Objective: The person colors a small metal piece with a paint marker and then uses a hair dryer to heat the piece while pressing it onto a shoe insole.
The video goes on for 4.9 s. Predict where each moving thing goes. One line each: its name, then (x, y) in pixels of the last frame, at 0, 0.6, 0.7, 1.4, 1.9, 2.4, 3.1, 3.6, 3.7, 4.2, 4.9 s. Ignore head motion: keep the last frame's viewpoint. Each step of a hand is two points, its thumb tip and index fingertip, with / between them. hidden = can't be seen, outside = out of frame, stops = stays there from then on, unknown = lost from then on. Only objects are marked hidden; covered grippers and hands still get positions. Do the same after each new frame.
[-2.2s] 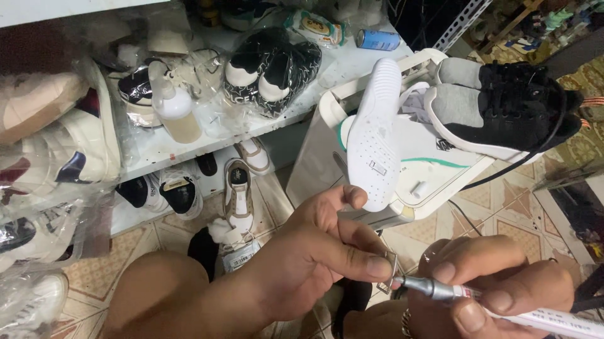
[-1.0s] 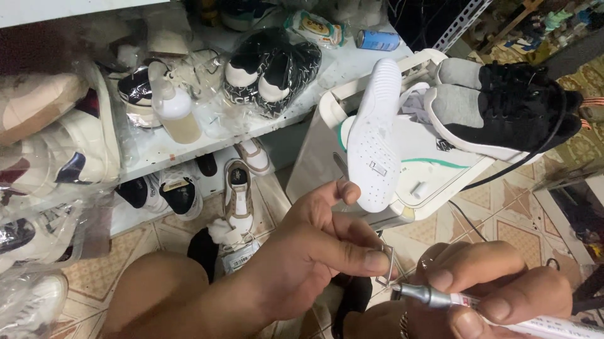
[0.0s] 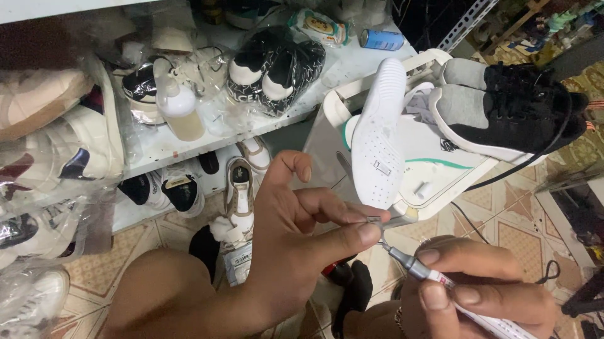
white paint marker: (458, 298) (461, 300) (481, 301) (460, 294) (458, 293) (489, 283) (465, 295) (469, 264) (472, 254) (467, 275) (459, 296)
small rectangular metal piece: (375, 227) (374, 224) (374, 217) (387, 233) (387, 230) (390, 225) (383, 226) (383, 223) (383, 222) (382, 223) (381, 228)
left hand: (369, 226)/(319, 175) (369, 224)/(315, 178) (373, 221)/(313, 181) (371, 229)/(341, 279) (371, 230)/(363, 250) (373, 218)/(327, 235) (363, 222)/(323, 239) (365, 223)/(329, 238) (362, 220)/(331, 237) (362, 221)/(324, 236) (360, 225)/(346, 248)
right hand: (427, 270)/(469, 283) (438, 274)/(479, 283) (445, 277)/(488, 284) (431, 270)/(474, 281) (437, 265)/(477, 278) (457, 268)/(471, 260) (434, 261)/(465, 275) (468, 269)/(467, 255) (517, 292)/(463, 257) (443, 259)/(461, 259) (434, 265)/(463, 274)

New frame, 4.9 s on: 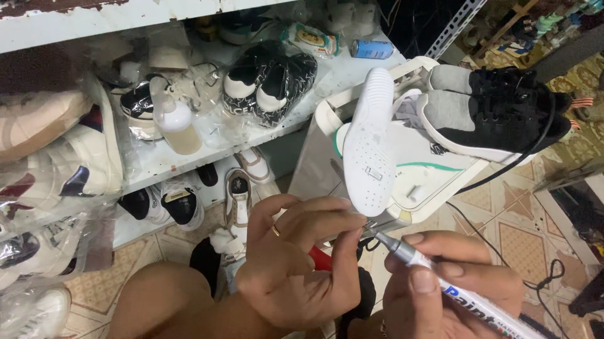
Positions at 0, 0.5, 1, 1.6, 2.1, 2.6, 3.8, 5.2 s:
white paint marker: (448, 291) (451, 286) (451, 285) (460, 281) (473, 285) (447, 281) (429, 280) (443, 255)
small rectangular metal piece: (369, 227) (371, 226) (370, 225) (370, 223) (373, 232) (366, 217) (362, 216) (390, 234)
left hand: (349, 225)/(335, 248) (352, 224)/(346, 234) (350, 225)/(351, 234) (354, 224)/(317, 227) (361, 224)/(323, 172) (361, 218)/(307, 174) (360, 220)/(304, 180) (376, 234)/(360, 211)
right hand: (423, 262)/(452, 270) (422, 260)/(455, 268) (424, 259)/(453, 271) (430, 254)/(460, 264) (448, 261)/(475, 270) (424, 254)/(455, 267) (407, 251)/(443, 263) (399, 228)/(414, 232)

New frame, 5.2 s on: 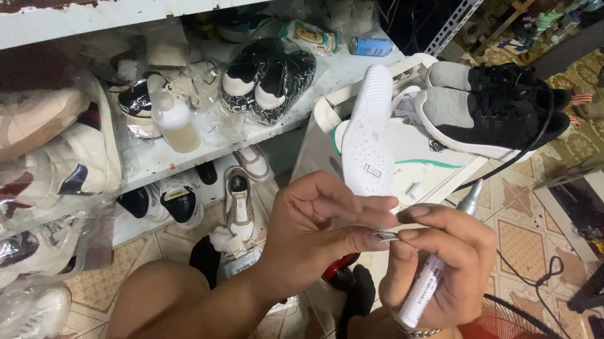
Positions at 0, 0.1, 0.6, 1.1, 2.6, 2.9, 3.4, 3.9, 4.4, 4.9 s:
white paint marker: (440, 256) (440, 256) (477, 278) (451, 287) (461, 294) (456, 299) (462, 296) (462, 298) (458, 298) (477, 283)
small rectangular metal piece: (387, 235) (388, 235) (395, 230) (373, 231) (370, 242) (372, 243) (372, 242) (371, 245) (372, 242) (376, 236)
left hand: (373, 236)/(357, 212) (376, 235)/(363, 203) (388, 257)/(362, 195) (370, 233)/(340, 176) (359, 244)/(315, 254) (353, 250)/(324, 263) (357, 247)/(327, 258) (355, 242)/(315, 258) (355, 246)/(337, 263) (352, 238)/(336, 256)
right hand: (397, 229)/(411, 233) (399, 227)/(414, 231) (395, 239)/(421, 251) (382, 234)/(383, 243) (421, 274)/(449, 278) (423, 283)/(451, 291) (426, 274)/(454, 282) (425, 278)/(451, 284) (425, 276)/(451, 280) (434, 259)/(449, 274)

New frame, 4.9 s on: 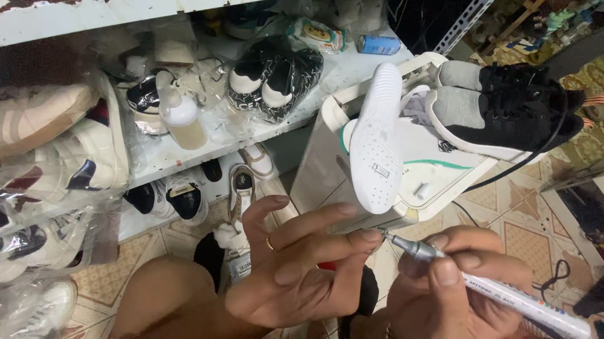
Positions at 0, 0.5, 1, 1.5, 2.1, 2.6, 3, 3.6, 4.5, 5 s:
white paint marker: (483, 282) (490, 289) (493, 280) (504, 280) (499, 278) (464, 276) (445, 274) (447, 274) (455, 276) (458, 286)
small rectangular metal piece: (381, 234) (382, 237) (382, 245) (380, 250) (379, 250) (350, 194) (353, 201) (358, 208) (359, 213) (371, 225)
left hand: (357, 236)/(341, 253) (355, 238)/(320, 249) (357, 247)/(326, 278) (365, 250)/(373, 266) (354, 283)/(365, 270) (343, 199)/(299, 162) (349, 207)/(296, 163) (354, 213)/(302, 162) (353, 216)/(310, 168) (366, 231)/(296, 165)
right hand: (439, 258)/(455, 273) (448, 259)/(463, 278) (450, 254)/(465, 271) (462, 259)/(475, 276) (455, 258)/(471, 271) (438, 239)/(456, 254) (411, 237)/(436, 253) (411, 239)/(441, 252) (419, 245)/(450, 254) (426, 252)/(455, 265)

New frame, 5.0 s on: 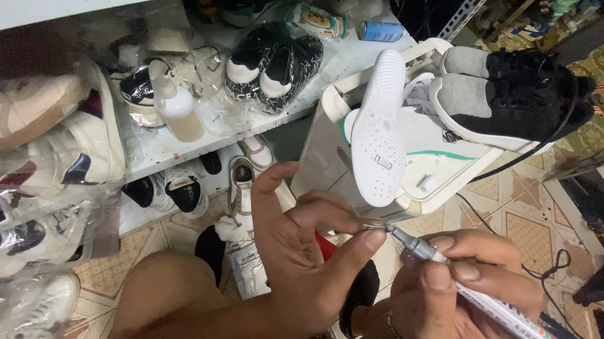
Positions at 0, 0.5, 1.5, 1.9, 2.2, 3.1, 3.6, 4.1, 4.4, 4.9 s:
white paint marker: (467, 289) (471, 288) (476, 280) (477, 281) (488, 283) (436, 141) (437, 147) (437, 146) (438, 142) (427, 142)
small rectangular metal piece: (376, 226) (376, 226) (366, 213) (365, 212) (368, 210) (363, 155) (407, 127) (398, 124) stops
left hand: (371, 232)/(297, 163) (372, 230)/(297, 164) (358, 213)/(325, 165) (358, 214)/(324, 166) (358, 212)/(325, 167) (352, 156)/(332, 131) (395, 131)/(389, 116) (381, 116)/(373, 111) (365, 109)/(361, 109) (282, 206)/(282, 199)
right hand: (434, 253)/(464, 266) (445, 254)/(468, 270) (434, 246)/(461, 257) (433, 249)/(462, 259) (449, 245)/(479, 254) (435, 161)/(447, 145) (434, 156)/(444, 141) (433, 156)/(442, 140) (433, 154)/(448, 136) (419, 149)/(437, 131)

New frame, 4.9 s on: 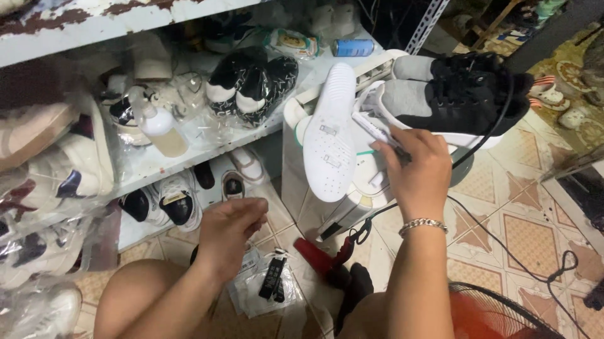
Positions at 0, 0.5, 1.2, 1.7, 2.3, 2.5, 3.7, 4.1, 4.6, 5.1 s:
white paint marker: (384, 138) (396, 135) (546, 145) (453, 209) (407, 237) (388, 236) (363, 136) stops
small white marker cap: (377, 180) (377, 180) (361, 191) (346, 200) (339, 232) (329, 238) hidden hidden hidden hidden
red and black hair dryer: (322, 261) (322, 261) (322, 261) (322, 261) (322, 261) (322, 261) (322, 261) (322, 261) (321, 245) (311, 262)
left hand: (258, 204)/(262, 199) (265, 200)/(316, 196) (386, 194)/(394, 185) (333, 201)/(335, 183) (331, 245)/(329, 229) (315, 247)/(315, 238) (164, 255)/(162, 251) (199, 236)/(208, 219) (268, 183)/(272, 179) (268, 190)/(270, 182)
right hand: (377, 145)/(392, 128) (398, 148)/(403, 134) (525, 164)/(522, 147) (424, 207)/(428, 195) (368, 239)/(370, 231) (358, 240)/(356, 231) (367, 151)/(382, 137) (401, 196)/(418, 188) (339, 239)/(338, 238) (331, 271)/(334, 262)

